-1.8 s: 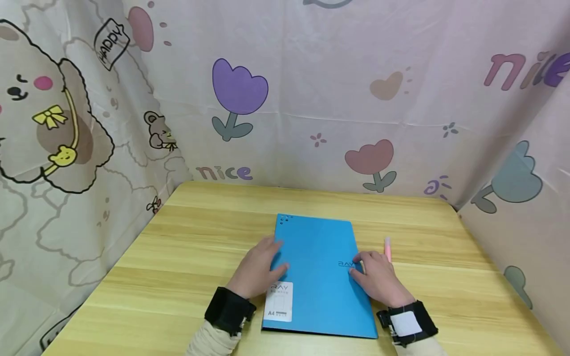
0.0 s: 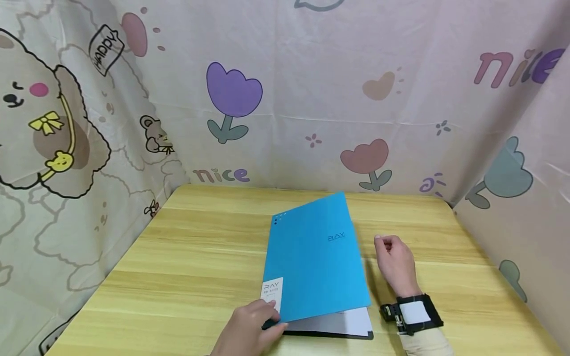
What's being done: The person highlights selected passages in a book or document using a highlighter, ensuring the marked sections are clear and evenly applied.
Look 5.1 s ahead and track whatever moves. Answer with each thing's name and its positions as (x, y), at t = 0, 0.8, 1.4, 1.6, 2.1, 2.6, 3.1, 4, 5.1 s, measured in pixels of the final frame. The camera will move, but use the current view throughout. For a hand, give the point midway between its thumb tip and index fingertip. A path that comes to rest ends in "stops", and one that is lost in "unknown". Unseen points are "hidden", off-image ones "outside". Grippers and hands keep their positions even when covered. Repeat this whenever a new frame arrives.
blue clip folder with black interior: (313, 262) (267, 271) stops
pink highlighter: (384, 253) (384, 253) (384, 253) (384, 253) (384, 253) (384, 254) (383, 254) (332, 261) (320, 279)
translucent highlighter cap: (383, 239) (383, 239) (383, 239) (383, 239) (383, 239) (383, 239) (381, 239) (312, 255) (297, 279)
left hand: (279, 329) (233, 326) (215, 339) (219, 341) (263, 312) (300, 303) (296, 296) (293, 279) (294, 282)
right hand: (376, 239) (373, 250) (373, 251) (374, 251) (380, 259) (380, 263) (381, 263) (339, 264) (331, 281)

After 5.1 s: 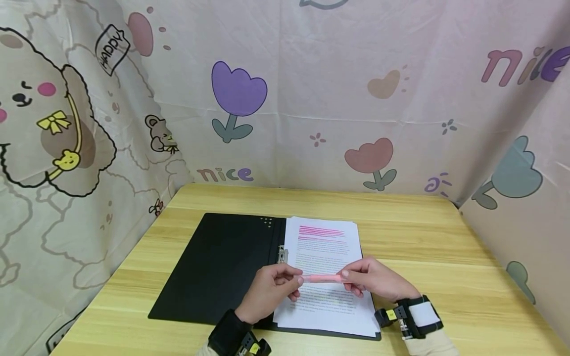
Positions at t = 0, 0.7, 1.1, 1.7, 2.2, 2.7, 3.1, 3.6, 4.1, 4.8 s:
pink highlighter: (324, 279) (322, 282) (337, 267) (356, 248) (354, 251) (355, 250) (356, 250) (356, 251) (359, 244) (341, 219)
translucent highlighter cap: (301, 279) (299, 282) (307, 307) (319, 347) stops
left hand: (298, 282) (297, 287) (288, 286) (316, 355) (318, 337) (300, 312) (296, 315) unknown

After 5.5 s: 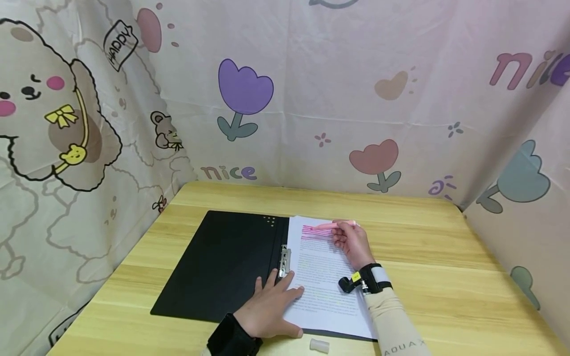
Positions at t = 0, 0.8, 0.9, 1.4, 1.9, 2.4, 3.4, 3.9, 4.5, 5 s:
pink highlighter: (332, 225) (327, 231) (327, 231) (325, 232) (329, 230) (332, 228) (327, 232) stops
right hand: (331, 224) (315, 233) (315, 234) (313, 233) (316, 231) (320, 231) (315, 235) stops

